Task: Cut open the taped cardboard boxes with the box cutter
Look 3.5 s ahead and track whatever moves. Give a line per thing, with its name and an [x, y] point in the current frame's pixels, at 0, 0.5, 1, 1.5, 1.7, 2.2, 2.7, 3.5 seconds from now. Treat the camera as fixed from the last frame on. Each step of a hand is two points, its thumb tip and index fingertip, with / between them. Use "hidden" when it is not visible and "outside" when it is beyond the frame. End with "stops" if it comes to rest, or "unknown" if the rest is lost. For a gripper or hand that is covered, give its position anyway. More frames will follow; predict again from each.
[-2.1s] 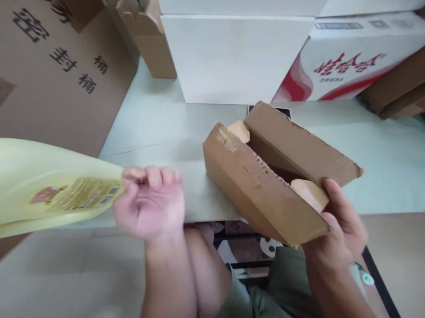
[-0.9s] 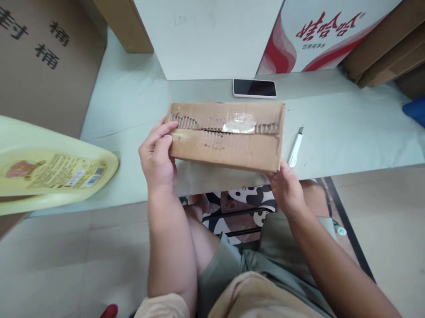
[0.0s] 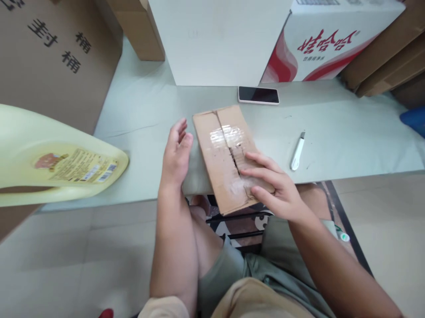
white box cutter: [298, 152] [298, 152] [298, 152] [294, 154] [289, 164] hidden hidden [306, 229]
left hand: [195, 136]/[192, 127] [204, 146]/[202, 126] [210, 144]/[202, 124] [211, 142]/[201, 125] [210, 140]/[201, 124] [212, 140]/[201, 120] [213, 143]/[202, 121] [212, 139]/[199, 125]
right hand: [249, 187]/[239, 173] [253, 185]/[244, 185] [263, 178]/[252, 175] [286, 172]/[289, 166] [290, 172]/[295, 170] unknown

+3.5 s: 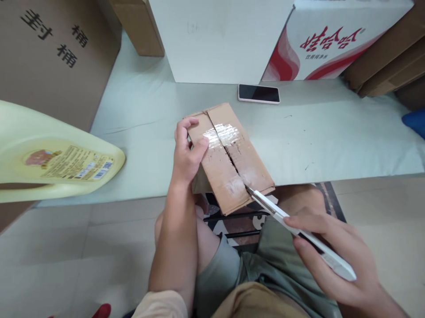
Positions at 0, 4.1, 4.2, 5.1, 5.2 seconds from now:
small brown taped cardboard box: [230, 159] [262, 154] [266, 147] [271, 141] [272, 141]
left hand: [209, 138]/[197, 123] [197, 136]/[202, 141] [197, 139]/[209, 140] [217, 157]/[236, 149] [218, 162]/[237, 154]

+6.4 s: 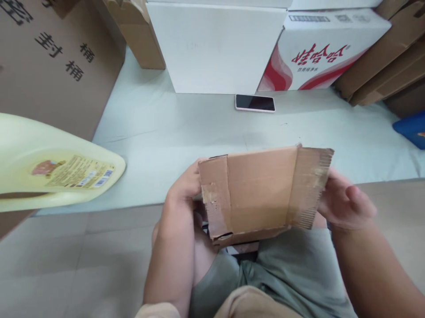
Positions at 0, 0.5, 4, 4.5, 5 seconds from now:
small brown taped cardboard box: [262, 194] [254, 178] hidden hidden hidden
small brown taped cardboard box: [141, 37] [141, 37] [141, 37] [96, 70] [215, 166]
left hand: [225, 177]/[223, 172] [204, 142]/[218, 152] [141, 135]/[156, 141] [88, 140]/[108, 146] [116, 139]/[139, 130]
right hand: [337, 186]/[300, 171] [294, 180]/[288, 179] unknown

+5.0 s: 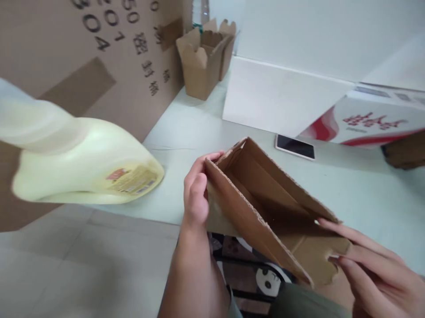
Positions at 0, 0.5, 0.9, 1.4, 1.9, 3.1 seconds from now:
small brown taped cardboard box: [272, 212] [377, 221] [319, 191] [347, 207] [313, 225] [292, 217]
left hand: [200, 166]/[213, 159] [268, 180]/[261, 160] [232, 164]/[236, 155] [267, 194]/[252, 214] [243, 177]/[246, 166] [245, 177]/[248, 171]
right hand: [332, 249]/[323, 250] [333, 246]/[345, 225] [315, 237]/[306, 209] [334, 243]/[329, 224] [310, 246]/[300, 242] unknown

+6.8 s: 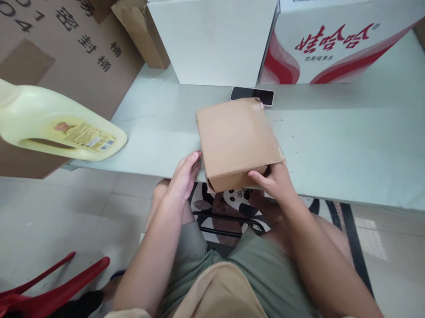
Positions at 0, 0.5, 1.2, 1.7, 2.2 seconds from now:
small brown taped cardboard box: [238, 144] [236, 141] [231, 138] [236, 150] [213, 167]
left hand: [197, 152]/[202, 154] [190, 137]/[194, 140] [200, 153]/[202, 156] [188, 159]/[181, 143] [169, 150]/[171, 150]
right hand: [245, 170]/[251, 153] [247, 175]/[244, 157] [258, 158]/[267, 149] [291, 153]/[280, 150] [271, 155]/[264, 159]

